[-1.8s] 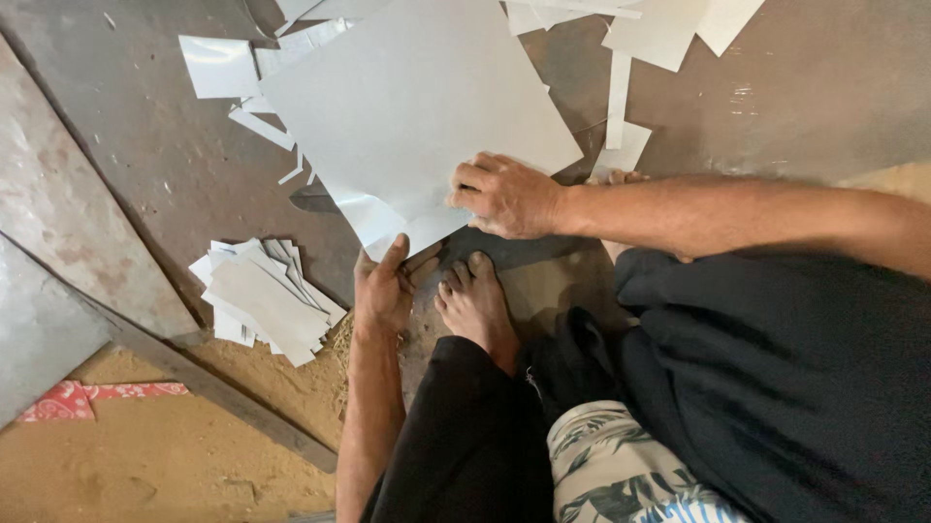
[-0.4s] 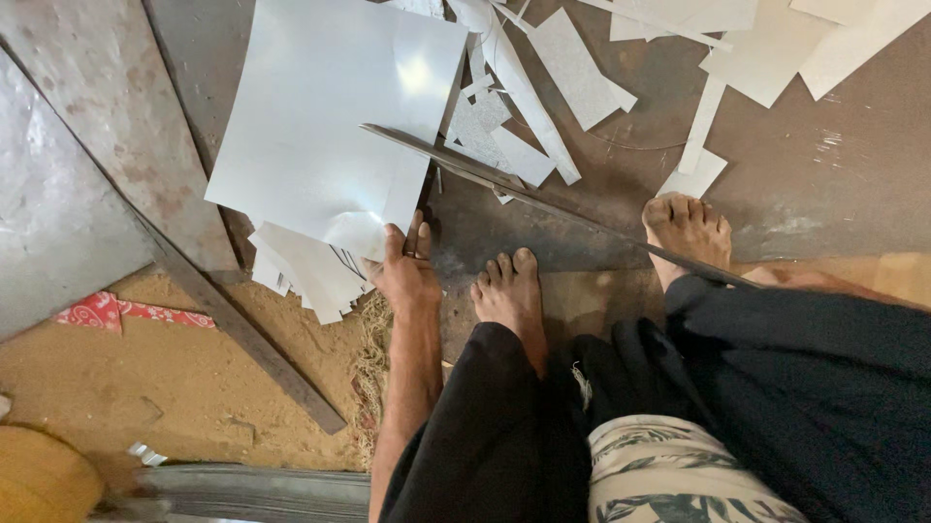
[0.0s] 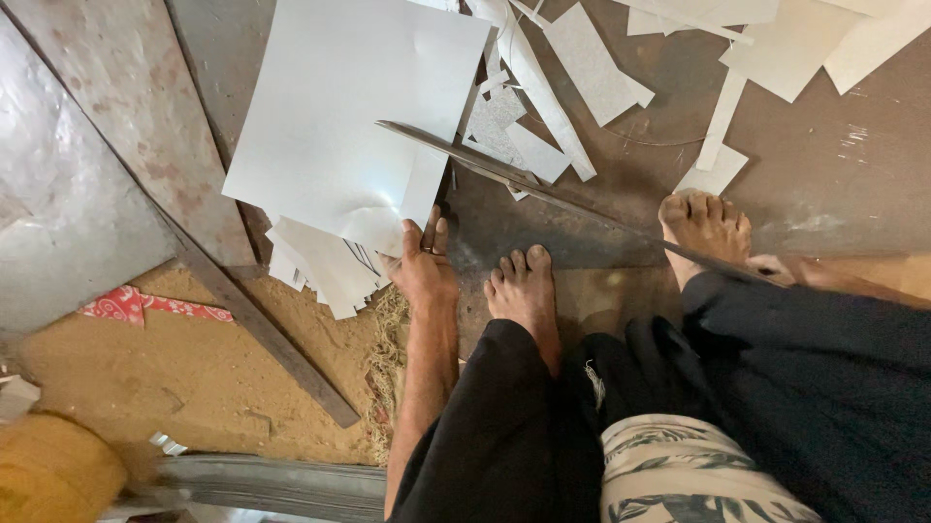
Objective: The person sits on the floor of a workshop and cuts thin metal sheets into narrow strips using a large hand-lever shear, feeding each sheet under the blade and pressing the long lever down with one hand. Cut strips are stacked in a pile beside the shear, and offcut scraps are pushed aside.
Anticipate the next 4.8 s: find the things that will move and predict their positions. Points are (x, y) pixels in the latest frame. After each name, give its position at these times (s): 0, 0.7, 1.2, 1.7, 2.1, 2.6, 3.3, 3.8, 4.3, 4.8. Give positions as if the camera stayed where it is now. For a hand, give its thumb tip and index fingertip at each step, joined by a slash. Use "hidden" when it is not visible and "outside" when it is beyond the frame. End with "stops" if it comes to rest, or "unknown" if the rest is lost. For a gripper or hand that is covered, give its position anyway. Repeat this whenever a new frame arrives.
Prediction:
long-handled iron shears: (560, 202) (540, 205) (541, 206) (522, 189) (549, 195) (511, 215) stops
shiny metal sheet: (356, 119) (400, 136) (397, 139) (421, 149) (359, 167) outside hidden outside hidden (639, 101)
left hand: (407, 225)/(385, 220) (430, 253)/(424, 248) (424, 250)/(421, 246) (450, 253)/(440, 243) (422, 278)/(426, 286) (416, 275)/(394, 213) outside (357, 465)/(328, 468) (432, 438)/(409, 389) (316, 223)/(309, 205)
right hand: (631, 265)/(644, 241) (619, 263)/(631, 229) (627, 267)/(638, 228) (634, 263)/(642, 219) (672, 266)/(670, 221) (806, 248)/(811, 215) outside outside outside (642, 192)/(656, 139)

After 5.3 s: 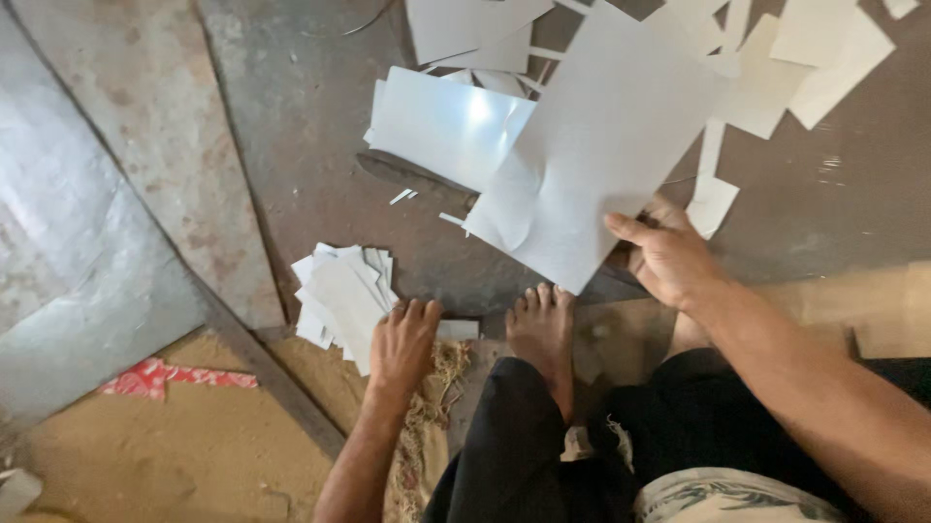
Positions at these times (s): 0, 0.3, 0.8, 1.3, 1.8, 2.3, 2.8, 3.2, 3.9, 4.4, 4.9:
long-handled iron shears: (429, 180) (429, 180) (429, 180) (429, 180) (551, 235) (531, 228) (564, 250) (563, 253) (556, 250) (565, 256) (565, 254)
shiny metal sheet: (596, 145) (597, 134) (536, 197) (535, 181) (351, 154) (317, 92) (418, 106) (445, 114) (449, 121) (476, 131) (490, 128)
narrow metal strip: (454, 330) (453, 273) (477, 267) (470, 259) (343, 258) (303, 193) (377, 187) (402, 196) (408, 200) (428, 213) (438, 220)
left hand: (420, 336)/(429, 311) (444, 288)/(440, 273) (475, 272)/(458, 255) (482, 279)/(429, 244) (357, 275)/(296, 255) (317, 214)/(241, 177) (386, 208)/(330, 185) (411, 212)/(354, 188) (415, 216)/(361, 192) (435, 229)/(382, 204) (440, 240)/(394, 213)
right hand: (611, 220)/(609, 202) (602, 214)/(597, 209) (548, 308)/(553, 291) (520, 283)/(501, 272) (721, 312)/(747, 300) (681, 300)/(712, 306) (781, 364)/(776, 366) (785, 373)/(774, 370) (729, 346)/(750, 341) (736, 351)/(730, 339) (746, 336)/(743, 333)

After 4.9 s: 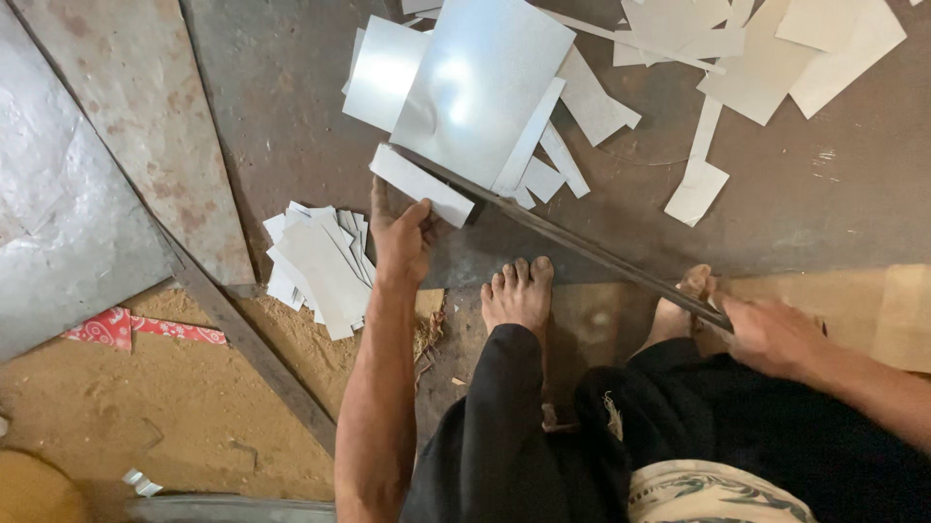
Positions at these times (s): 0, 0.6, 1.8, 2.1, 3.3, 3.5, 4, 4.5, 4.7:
long-handled iron shears: (553, 230) (572, 254) (572, 254) (572, 254) (545, 236) (542, 230) stops
shiny metal sheet: (483, 87) (482, 85) (506, 181) (504, 178) (304, 74) (367, 77) (408, 93) (413, 97) (417, 92)
narrow metal strip: (422, 185) (319, 261) (449, 245) (446, 240) (288, 143) (337, 149) (373, 157) (378, 165) (380, 165)
left hand: (423, 206)/(376, 174) (343, 281)/(290, 268) (451, 262)/(401, 222) (454, 262)/(403, 224) (311, 162)/(237, 142) (349, 169)/(281, 136) (385, 180)/(323, 150) (389, 186)/(331, 157) (390, 188)/(334, 160)
right hand: (729, 326)/(727, 322) (544, 96)/(568, 28) (516, 282)/(481, 245) (499, 259)/(473, 253) (753, 361)/(745, 354) (755, 355)/(722, 337) (747, 366)/(753, 366) (705, 334)/(721, 338) (716, 325)/(713, 321)

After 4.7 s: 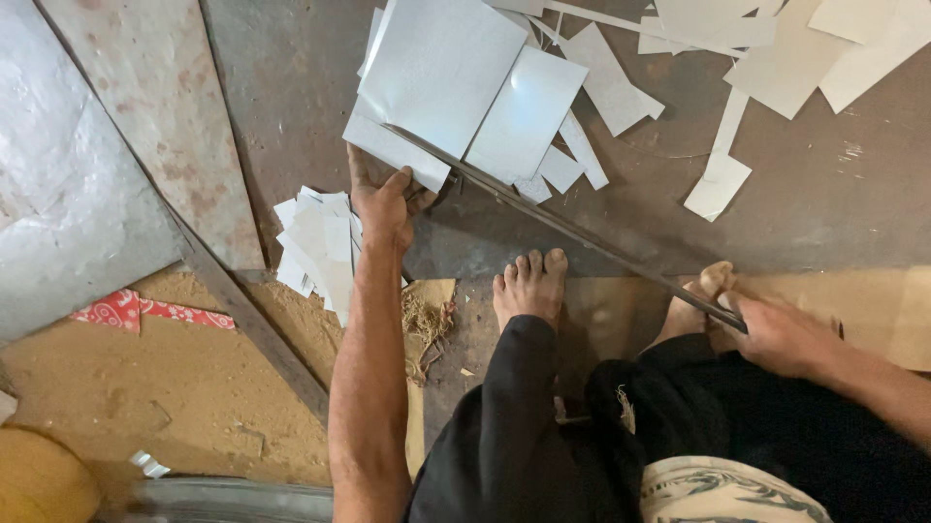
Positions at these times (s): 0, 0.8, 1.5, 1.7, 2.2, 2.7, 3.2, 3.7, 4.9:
long-handled iron shears: (553, 219) (558, 224) (569, 226) (568, 226) (564, 230) (561, 229) (563, 226) (589, 247) (589, 247)
shiny metal sheet: (441, 73) (496, 94) (496, 94) (496, 94) (496, 94) (496, 94) (496, 94) (496, 94) (514, 190)
narrow metal strip: (396, 150) (414, 180) (396, 182) (395, 181) (395, 183) (395, 184) (396, 184) (336, 240) (472, 242)
left hand: (406, 173)/(349, 143) (419, 202)/(387, 177) (377, 208)/(380, 183) (377, 209)/(379, 184) (378, 210)/(379, 182) (377, 210)/(380, 183) (379, 208)/(380, 182) (338, 264)/(329, 251) (474, 254)/(452, 217)
right hand: (732, 317)/(729, 313) (728, 325)/(733, 321) (757, 354)/(746, 339) (754, 355)/(740, 338) (754, 359)/(754, 352) (740, 341)/(743, 343) (739, 326)/(743, 330) (670, 236)/(687, 189) (590, 184)/(587, 161)

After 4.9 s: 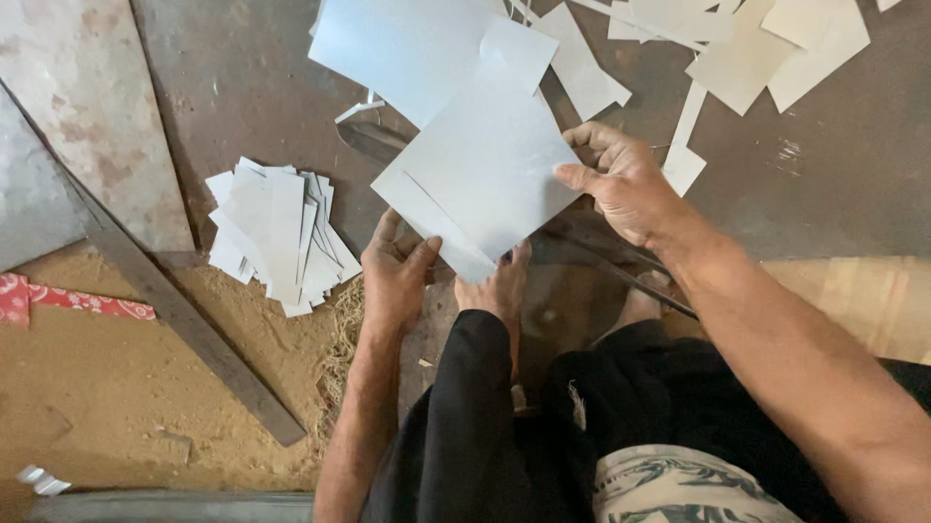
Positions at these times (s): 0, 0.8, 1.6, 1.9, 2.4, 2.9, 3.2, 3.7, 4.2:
long-handled iron shears: (560, 244) (560, 244) (515, 213) (518, 209) (518, 209) (518, 210) (516, 211) (512, 213) (519, 222)
shiny metal sheet: (480, 171) (473, 169) (241, 50) (345, 53) (381, 64) (383, 67) (388, 63) (391, 67) (436, 87)
narrow metal strip: (432, 227) (418, 220) (212, 115) (309, 121) (344, 121) (345, 125) (349, 128) (347, 133) (380, 157)
left hand: (433, 239)/(411, 200) (427, 245)/(374, 199) (241, 146)/(145, 112) (319, 143)/(251, 100) (353, 148)/(286, 112) (357, 150)/(290, 115) (358, 151)/(294, 118) (359, 155)/(296, 119) (391, 180)/(331, 144)
right hand: (557, 170)/(554, 146) (463, 248)/(449, 244) (699, 329)/(683, 319) (709, 343)/(705, 339) (714, 351)/(708, 344) (695, 344)/(674, 303) (670, 328)/(676, 313) (672, 296)/(676, 312) (676, 332)/(686, 331)

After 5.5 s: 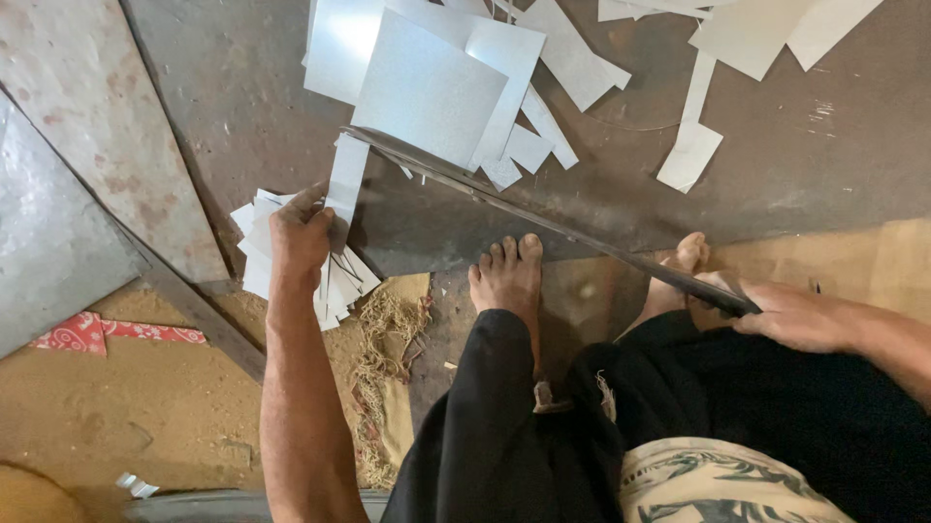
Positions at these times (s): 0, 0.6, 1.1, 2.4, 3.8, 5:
shiny metal sheet: (429, 87) (429, 87) (429, 87) (455, 75) (588, 256) (313, 98)
narrow metal strip: (345, 185) (355, 186) (356, 184) (288, 259) (532, 240) (304, 148)
left hand: (331, 212)/(332, 185) (339, 212)/(342, 188) (338, 211)/(342, 187) (293, 269)/(278, 258) (515, 252)/(500, 184) (305, 163)/(239, 142)
right hand: (734, 327)/(724, 301) (731, 322)/(728, 300) (725, 300)/(724, 302) (512, 57)/(512, 32) (549, 207)/(535, 177) (751, 333)/(764, 334)

